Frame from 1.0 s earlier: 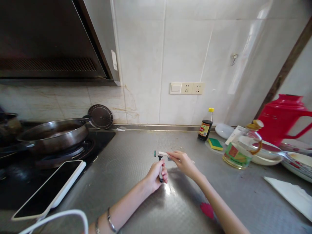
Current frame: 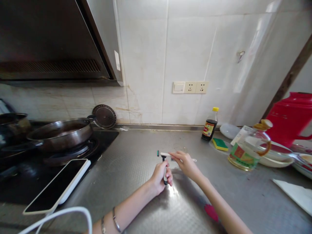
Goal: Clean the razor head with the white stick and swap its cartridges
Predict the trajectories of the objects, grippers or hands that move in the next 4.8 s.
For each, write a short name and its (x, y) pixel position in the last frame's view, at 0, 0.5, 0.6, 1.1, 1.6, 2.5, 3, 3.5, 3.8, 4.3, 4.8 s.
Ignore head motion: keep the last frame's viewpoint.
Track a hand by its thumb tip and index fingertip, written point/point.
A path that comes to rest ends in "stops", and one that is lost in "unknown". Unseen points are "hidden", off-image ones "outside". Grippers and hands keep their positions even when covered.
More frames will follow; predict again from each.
white toothbrush: (178, 157) (186, 154) (185, 154) (182, 168) (163, 169) (165, 167) stops
grey and black razor handle: (165, 170) (162, 165) (159, 162) (155, 157) (151, 155) (155, 159) (157, 161) (156, 161) stops
green and black razor cartridge: (174, 156) (174, 156) (174, 156) (174, 156) (174, 156) (174, 156) (174, 156) (174, 154) (171, 152) (167, 151) (168, 148)
left hand: (169, 160)/(169, 165) (167, 155)/(166, 161) (164, 152)/(163, 158) (159, 147)/(158, 154) (156, 145)/(155, 152) (160, 150)/(158, 157) (163, 154)/(160, 161) (163, 153)/(161, 158) (164, 153)/(163, 154) (163, 152)/(161, 155) (159, 150)/(160, 155)
right hand: (174, 157)/(168, 154) (180, 152)/(176, 149) (179, 152)/(176, 149) (176, 155)/(178, 164) (166, 159)/(164, 159) (177, 152)/(176, 154) (176, 156)/(174, 157) (175, 155)/(175, 156) (172, 152)/(172, 154) (170, 154)/(167, 152) (172, 150)/(170, 153)

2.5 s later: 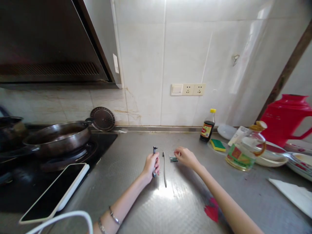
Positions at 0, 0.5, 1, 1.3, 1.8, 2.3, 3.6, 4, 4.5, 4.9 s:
grey and black razor handle: (155, 162) (156, 164) (156, 163) (155, 162) (154, 161) (154, 162) (167, 167) stops
green and black razor cartridge: (173, 158) (173, 158) (173, 156) (170, 154) (166, 154) (167, 151) stops
left hand: (160, 152)/(158, 160) (162, 156)/(159, 164) (162, 155)/(160, 161) (164, 156)/(163, 156) (163, 154)/(161, 157) (159, 152)/(160, 157) (172, 163)/(172, 165) stops
right hand: (176, 154)/(175, 156) (175, 158)/(173, 159) (175, 157)/(174, 158) (172, 154)/(171, 156) (169, 157)/(166, 154) (171, 153)/(169, 155) stops

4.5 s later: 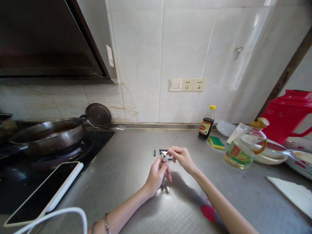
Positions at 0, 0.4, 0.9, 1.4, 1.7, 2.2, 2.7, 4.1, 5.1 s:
grey and black razor handle: (163, 166) (164, 166) (164, 166) (164, 166) (164, 166) (163, 165) (162, 165) (156, 161) (165, 154)
green and black razor cartridge: (164, 150) (164, 150) (164, 151) (164, 151) (163, 151) (162, 151) (162, 150) (157, 143) (166, 138)
left hand: (168, 162)/(168, 164) (168, 162)/(168, 164) (168, 162)/(168, 165) (168, 162)/(168, 165) (168, 162)/(168, 166) (167, 161)/(168, 166) (167, 161)/(168, 166) (156, 150)/(162, 151) (152, 150)/(155, 149)
right hand: (169, 151)/(167, 155) (169, 150)/(167, 156) (168, 151)/(167, 156) (168, 150)/(167, 157) (168, 151)/(167, 157) (168, 152)/(166, 156) (168, 151)/(165, 155) (157, 163)/(159, 172) (164, 159)/(168, 165)

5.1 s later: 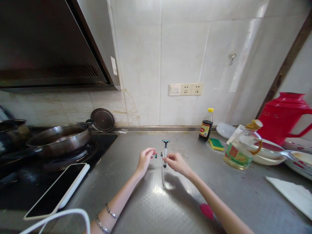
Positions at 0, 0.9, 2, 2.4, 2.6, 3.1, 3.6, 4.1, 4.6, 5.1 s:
grey and black razor handle: (165, 154) (161, 162) (153, 164) (156, 167) stops
green razor cartridge: (156, 155) (150, 152) (147, 150) (158, 153) (164, 157) (165, 158) (168, 158) (167, 156) (172, 157) (175, 157)
green and black razor cartridge: (166, 140) (159, 149) (154, 153) stops
left hand: (154, 151)/(156, 151) (151, 155)/(152, 147) (147, 153)/(147, 145) (158, 158)/(158, 144) (164, 162)/(164, 148) (165, 163)/(167, 151) (166, 163)/(166, 151) (165, 158)/(166, 162) (171, 158)/(170, 163) (169, 165)/(169, 152)
right hand: (164, 159)/(169, 165) (162, 164)/(164, 167) (156, 162)/(158, 162) (167, 151)/(165, 154) (168, 153)/(166, 155) (167, 160)/(166, 161) (168, 156)/(169, 157) (169, 155)/(168, 153) (175, 158)/(174, 158) (179, 157)/(178, 158)

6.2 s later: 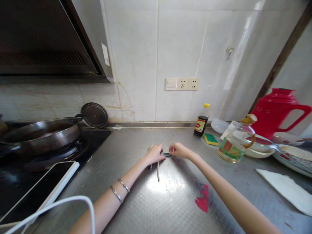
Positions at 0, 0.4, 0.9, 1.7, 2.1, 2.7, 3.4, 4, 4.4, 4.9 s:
white toothbrush: (158, 165) (158, 165) (158, 165) (158, 165) (158, 165) (161, 167) (173, 161) (195, 162) (205, 164) (204, 164)
grey and black razor handle: (151, 164) (151, 164) (151, 164) (153, 154) (169, 156) (195, 161) stops
green and black razor cartridge: (149, 149) (149, 149) (149, 149) (153, 142) (167, 142) (189, 150) hidden hidden (188, 149) (188, 149)
left hand: (166, 159)/(165, 148) (162, 154)/(162, 144) (145, 153)/(144, 155) (154, 159)/(152, 161) (173, 163)/(168, 162) (158, 165)/(156, 165) (170, 162)/(168, 164) (178, 165)/(174, 160) (165, 160)/(163, 146) (165, 158)/(165, 146)
right hand: (172, 154)/(169, 154) (174, 150)/(172, 150) (176, 152)/(173, 151) (165, 152)/(164, 156) (168, 154)/(171, 164) (194, 158)/(196, 164) (177, 153)/(181, 163) (191, 154)/(195, 162) (202, 159)/(207, 164) (200, 157)/(207, 163)

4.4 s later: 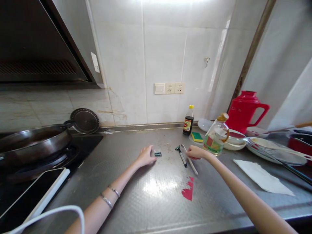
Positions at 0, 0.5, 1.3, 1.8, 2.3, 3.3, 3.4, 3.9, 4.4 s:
green razor cartridge: (158, 153) (158, 153) (181, 154) (196, 155) stops
clear plastic cartridge holder: (158, 153) (158, 153) (181, 155) (196, 156) stops
left hand: (156, 159)/(154, 147) (155, 157)/(155, 147) (175, 161)/(175, 146) (159, 157)/(159, 150) (153, 157)/(154, 152) (139, 156)/(138, 151) stops
right hand: (188, 155)/(192, 159) (186, 153)/(192, 159) (185, 160)/(180, 151) (199, 161)/(194, 153) (200, 160)/(194, 153) (160, 158)/(159, 153) stops

